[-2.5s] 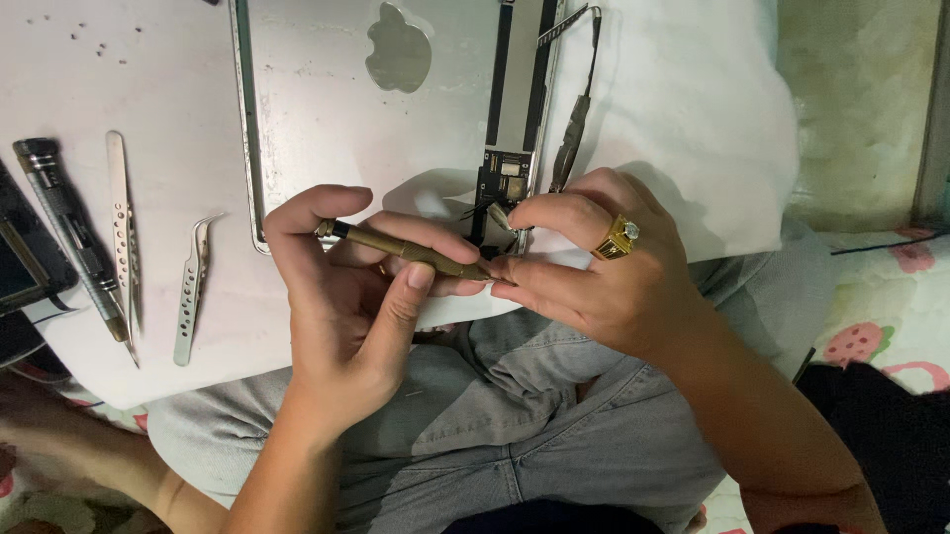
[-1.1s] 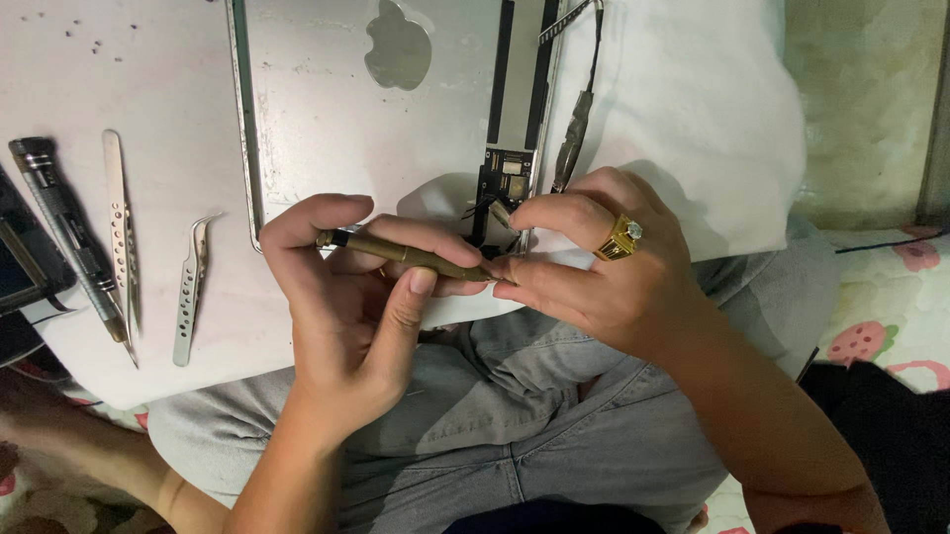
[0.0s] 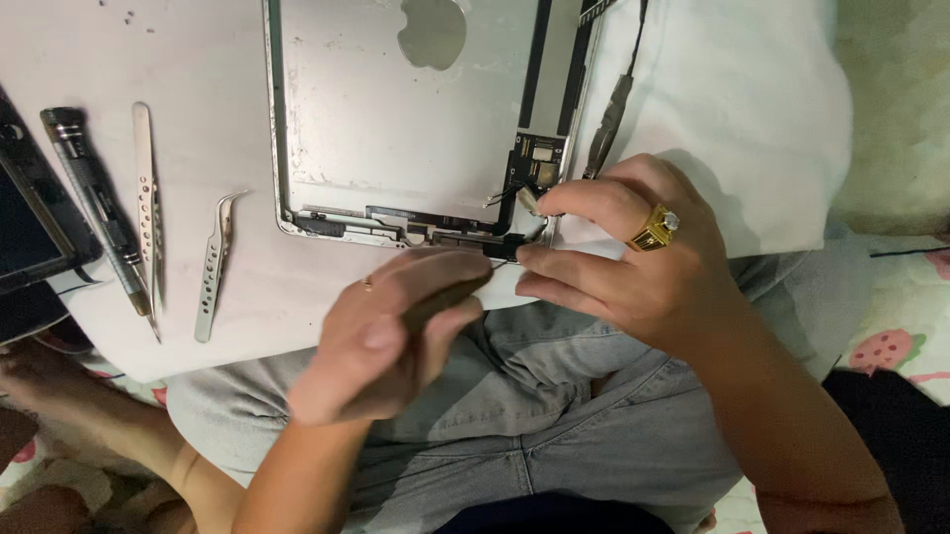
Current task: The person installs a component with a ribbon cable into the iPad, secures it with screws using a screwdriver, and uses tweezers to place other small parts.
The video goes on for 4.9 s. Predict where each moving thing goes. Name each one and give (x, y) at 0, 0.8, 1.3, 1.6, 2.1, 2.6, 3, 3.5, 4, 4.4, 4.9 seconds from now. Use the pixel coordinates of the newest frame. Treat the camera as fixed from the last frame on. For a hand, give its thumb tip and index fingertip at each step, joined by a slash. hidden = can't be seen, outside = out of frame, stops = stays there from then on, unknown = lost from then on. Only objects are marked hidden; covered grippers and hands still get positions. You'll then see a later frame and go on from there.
brass precision screwdriver: (438, 303) (501, 319) (511, 344) (483, 331) (489, 352) (486, 338) (501, 347) (497, 345) (472, 328) (499, 321) (508, 325)
left hand: (460, 316)/(464, 292) (524, 355)/(512, 294) (502, 333)/(577, 397) (532, 339)/(515, 372) (523, 351)/(476, 396) (500, 345)/(530, 365) (514, 354)/(554, 376) (510, 337)/(533, 380) (489, 334)/(489, 344) (525, 330)/(496, 349) (547, 355)/(515, 309)
right hand: (508, 277)/(525, 249) (502, 271)/(525, 250) (512, 267)/(542, 260) (529, 251)/(530, 260) (532, 252)/(529, 254) (538, 241)/(539, 250) (538, 244)/(542, 245) (522, 250)/(529, 262) (521, 274)/(519, 256) (525, 249)/(522, 241) (513, 250)/(530, 233)

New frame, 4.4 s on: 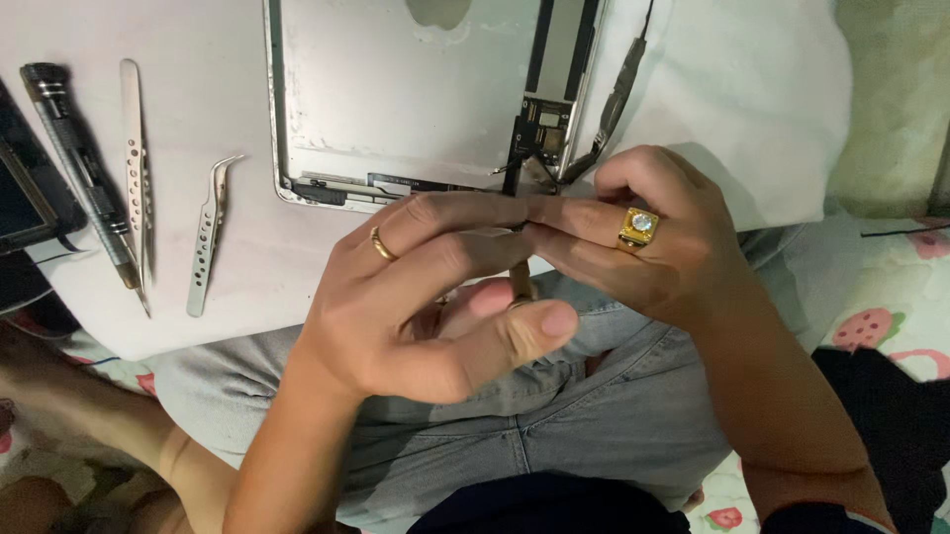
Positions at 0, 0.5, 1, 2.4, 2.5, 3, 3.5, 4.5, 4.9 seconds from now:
brass precision screwdriver: (520, 279) (519, 289) (539, 293) (542, 289) (530, 281) (537, 296) outside outside (382, 216)
left hand: (545, 287)/(516, 306) (565, 314)/(530, 271) (529, 309)/(582, 332) (538, 278)/(601, 322) (538, 271)/(582, 315) (526, 277)/(596, 320) outside outside (403, 234)/(350, 220)
right hand: (533, 219)/(530, 211) (520, 221)/(538, 203) (526, 217)/(542, 210) (531, 227)/(559, 227) (538, 227)/(557, 237) (538, 250)/(559, 233) (526, 207)/(534, 216) (525, 220)/(540, 220) (523, 213)/(560, 175)

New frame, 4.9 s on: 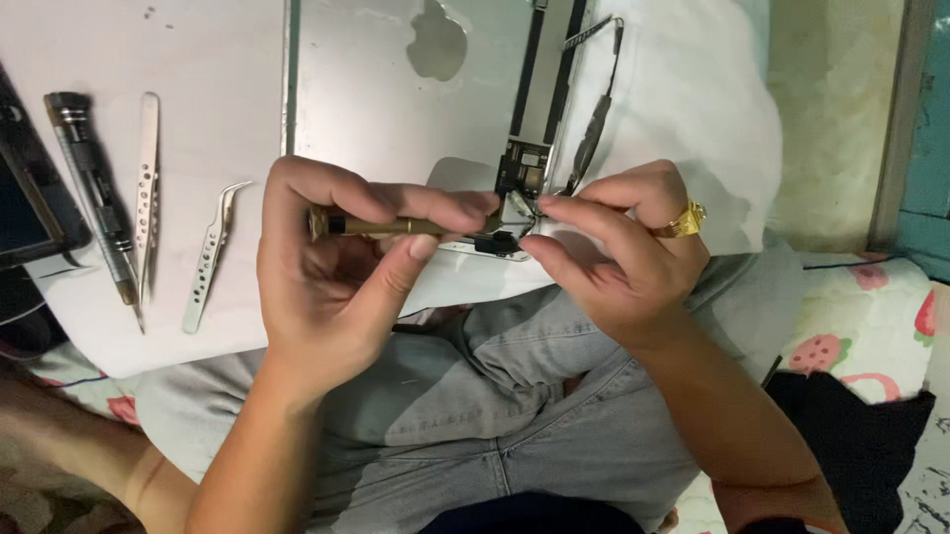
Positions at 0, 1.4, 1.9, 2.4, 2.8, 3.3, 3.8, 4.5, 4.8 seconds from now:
brass precision screwdriver: (398, 227) (186, 138) (191, 187) stops
straight steel tweezers: (147, 200) hidden (125, 184) (36, 223) (203, 296) (222, 320) (217, 324) (237, 324) (231, 296)
left hand: (421, 240)/(376, 227) (216, 161)/(163, 112) (135, 211)/(116, 189) (145, 234)/(82, 212) (286, 310)/(200, 293) (307, 327)/(213, 314) (306, 347)/(209, 303) (312, 336)/(224, 315) (303, 312)/(222, 299)
right hand: (516, 232)/(549, 199) (510, 234)/(541, 233) (377, 227)/(407, 217) (420, 268)/(438, 251) (432, 281)/(430, 251) (435, 290)/(431, 263) (440, 292)/(432, 267) (438, 293)/(430, 267) (440, 310)/(430, 271)

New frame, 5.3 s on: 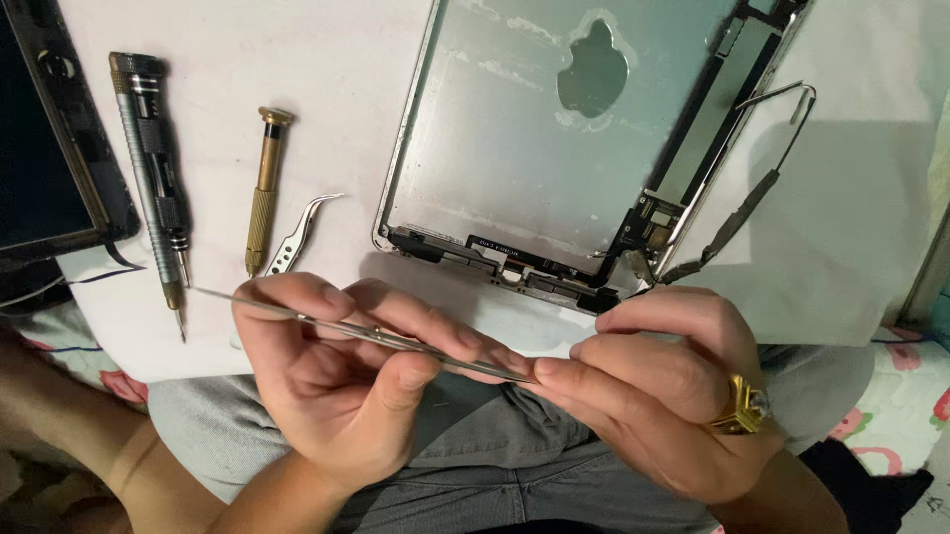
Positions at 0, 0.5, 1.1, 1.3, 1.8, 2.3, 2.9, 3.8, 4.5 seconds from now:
brass precision screwdriver: (264, 193) (264, 193) (297, 237) (310, 255) (351, 310) (472, 343) (485, 339) (497, 344) (590, 360)
straight steel tweezers: (364, 334) (360, 348) (226, 186) (214, 166) stops
left hand: (413, 361)/(345, 323) (408, 371)/(338, 341) (242, 202)/(209, 167) (251, 205)/(226, 191) (398, 310)/(284, 266) (515, 350)/(386, 331) (515, 350)/(411, 330) (516, 349)/(431, 341) (608, 366)/(605, 347)
right hand: (534, 377)/(539, 347) (525, 378)/(539, 356) (528, 319)/(563, 325) (541, 309)/(578, 322) (549, 323)/(591, 333) (552, 317)/(579, 324) (550, 316)/(578, 324) (541, 333)/(586, 312) (629, 321)/(645, 299)

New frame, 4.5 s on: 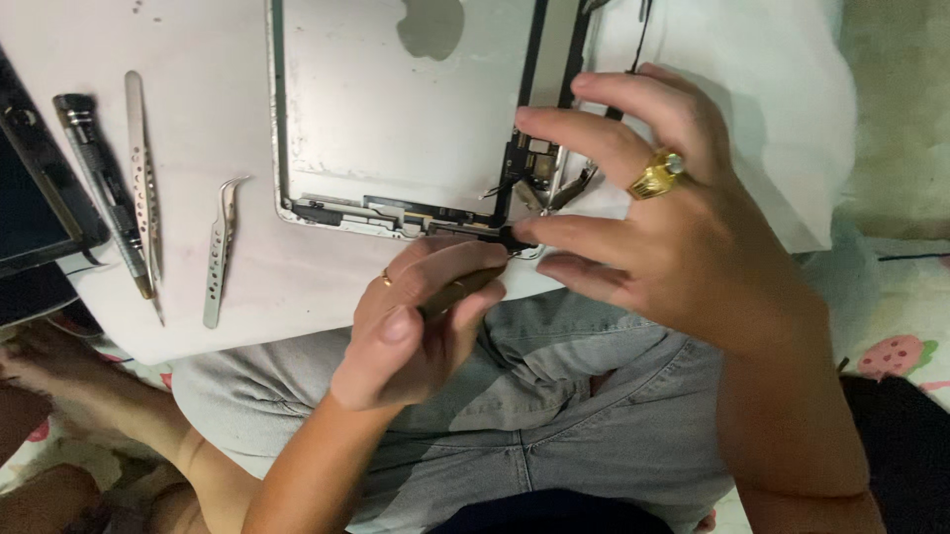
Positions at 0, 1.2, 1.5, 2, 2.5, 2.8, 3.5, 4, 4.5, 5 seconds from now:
brass precision screwdriver: (457, 289) (439, 280) (424, 259) (431, 263) (431, 265) (428, 262) (421, 256) (423, 256) (426, 255) (419, 261)
left hand: (489, 296)/(460, 273) (468, 287)/(461, 253) (443, 280)/(349, 258) (450, 283)/(361, 272) (450, 282)/(415, 273) (451, 283)/(344, 277) (436, 276)/(346, 260) (443, 279)/(347, 262) (440, 276)/(351, 256) (439, 282)/(338, 269)
right hand: (524, 254)/(532, 228) (513, 248)/(540, 235) (494, 268)/(525, 236) (492, 260)/(521, 232) (489, 262)/(517, 233) (489, 262)/(524, 234) (490, 251)/(543, 250) (488, 247)/(541, 245) (489, 248)/(541, 244) (492, 270)/(538, 232)

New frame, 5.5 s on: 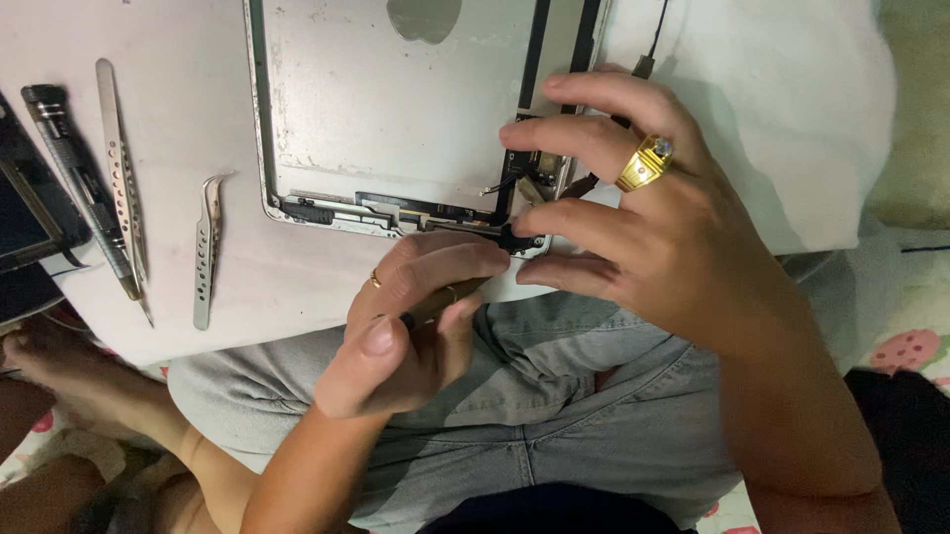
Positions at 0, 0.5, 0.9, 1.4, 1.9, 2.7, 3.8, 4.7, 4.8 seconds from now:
brass precision screwdriver: (450, 294) (460, 303) (488, 312) (506, 307) (447, 262) (415, 251) (418, 252) (449, 283) (452, 284)
left hand: (453, 299)/(483, 261) (469, 304)/(495, 264) (500, 359)/(519, 266) (486, 342)/(536, 338) (472, 279)/(388, 255) (458, 275)/(321, 245) (452, 276)/(333, 249) (480, 290)/(444, 260) (481, 293)/(450, 261)
right hand: (495, 269)/(534, 227) (495, 260)/(542, 230) (492, 245)/(546, 226) (491, 243)/(542, 215) (491, 260)/(542, 229) (483, 241)/(540, 250) (481, 246)/(531, 242) (493, 260)/(534, 227) (494, 261)/(534, 227)

